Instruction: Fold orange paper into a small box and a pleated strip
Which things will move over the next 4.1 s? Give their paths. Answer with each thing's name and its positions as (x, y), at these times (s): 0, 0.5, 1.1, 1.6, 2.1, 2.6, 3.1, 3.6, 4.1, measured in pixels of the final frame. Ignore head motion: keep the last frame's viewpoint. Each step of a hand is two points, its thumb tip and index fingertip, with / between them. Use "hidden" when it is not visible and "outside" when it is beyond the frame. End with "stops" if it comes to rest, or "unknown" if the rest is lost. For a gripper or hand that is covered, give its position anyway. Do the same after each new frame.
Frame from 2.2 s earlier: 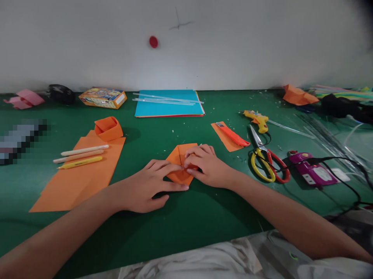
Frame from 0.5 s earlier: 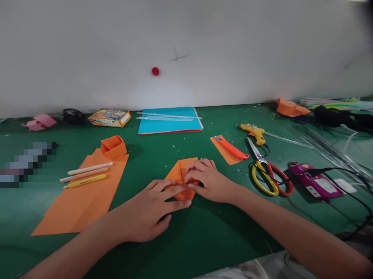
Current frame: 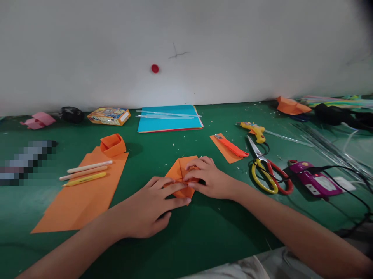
left hand: (167, 211)/(192, 203) (168, 212)/(193, 203) (168, 211)/(192, 203) (168, 211)/(191, 203) (170, 211)/(190, 204) (165, 203)/(182, 204) (159, 192)/(168, 195) (159, 179)/(164, 179) (166, 186)/(173, 183)
right hand: (190, 184)/(186, 184) (196, 197)/(194, 200) (207, 170)/(208, 176) (202, 179)/(205, 186) (208, 166)/(210, 174) (211, 164)/(199, 162) (207, 172)/(206, 171) (204, 178)/(196, 174) (202, 173)/(198, 175)

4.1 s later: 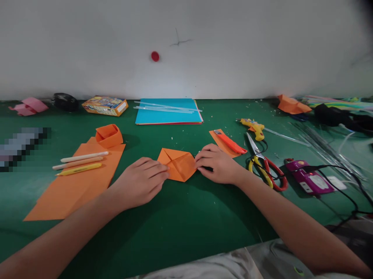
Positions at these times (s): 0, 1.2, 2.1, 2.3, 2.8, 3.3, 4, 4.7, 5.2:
folded orange paper square: (177, 164) (177, 174) stops
left hand: (162, 179)/(170, 176) (169, 194)/(181, 179) (171, 190)/(179, 171) (170, 189)/(179, 174) (172, 191)/(177, 179) (169, 190)/(175, 181) (169, 190)/(175, 187) (168, 189)/(172, 193) (163, 191)/(166, 195)
right hand: (199, 168)/(195, 170) (183, 191)/(176, 191) (187, 187)/(176, 177) (188, 188)/(183, 187) (185, 188)/(180, 190) (186, 183)/(181, 186) (186, 179)/(181, 181) stops

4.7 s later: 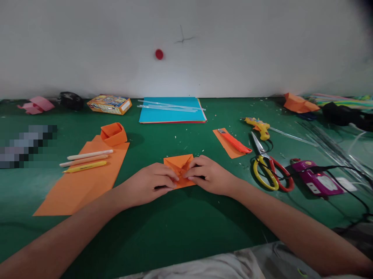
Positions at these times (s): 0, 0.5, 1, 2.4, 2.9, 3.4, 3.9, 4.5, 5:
left hand: (172, 188)/(175, 191) (167, 189)/(170, 194) (161, 194)/(165, 196) stops
right hand: (190, 177)/(184, 180) (190, 177)/(184, 179) (190, 176)/(184, 178) (187, 196)/(176, 189) (186, 194)/(174, 191) (193, 190)/(185, 192) (209, 185)/(202, 192) (214, 181)/(206, 188) (199, 178)/(196, 181)

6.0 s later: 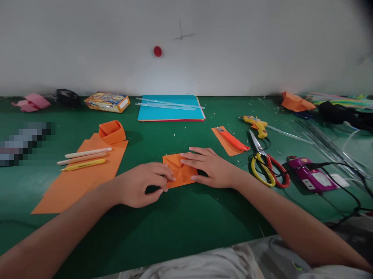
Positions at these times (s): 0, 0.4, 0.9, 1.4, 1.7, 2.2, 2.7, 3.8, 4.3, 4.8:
left hand: (160, 189)/(165, 194) (160, 189)/(166, 194) (163, 190)/(166, 194) (164, 186)/(170, 189) (166, 173)/(172, 174) (166, 171)/(173, 169) (162, 165)/(168, 156) stops
right hand: (192, 179)/(181, 161) (197, 168)/(188, 159) (191, 179)/(180, 164) stops

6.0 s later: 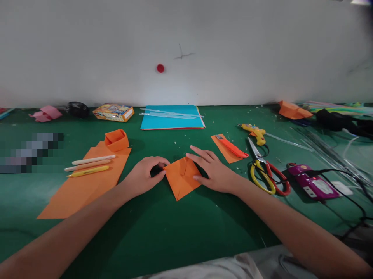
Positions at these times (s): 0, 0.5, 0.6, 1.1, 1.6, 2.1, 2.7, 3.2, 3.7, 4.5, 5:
right hand: (195, 177)/(187, 155) (196, 172)/(189, 154) (196, 173)/(189, 155) (196, 173)/(188, 162) stops

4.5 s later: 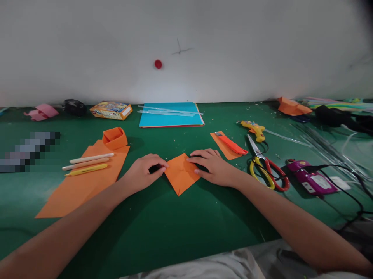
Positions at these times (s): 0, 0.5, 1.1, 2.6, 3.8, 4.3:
left hand: (165, 168)/(167, 168) (164, 167)/(167, 168) (165, 168)/(168, 167) (166, 167)/(166, 154) (176, 190)/(180, 173) (174, 184)/(178, 179)
right hand: (196, 170)/(187, 161) (196, 170)/(187, 161) (197, 171)/(188, 161) (197, 165)/(193, 161) (199, 168)/(188, 157) (195, 181)/(186, 176)

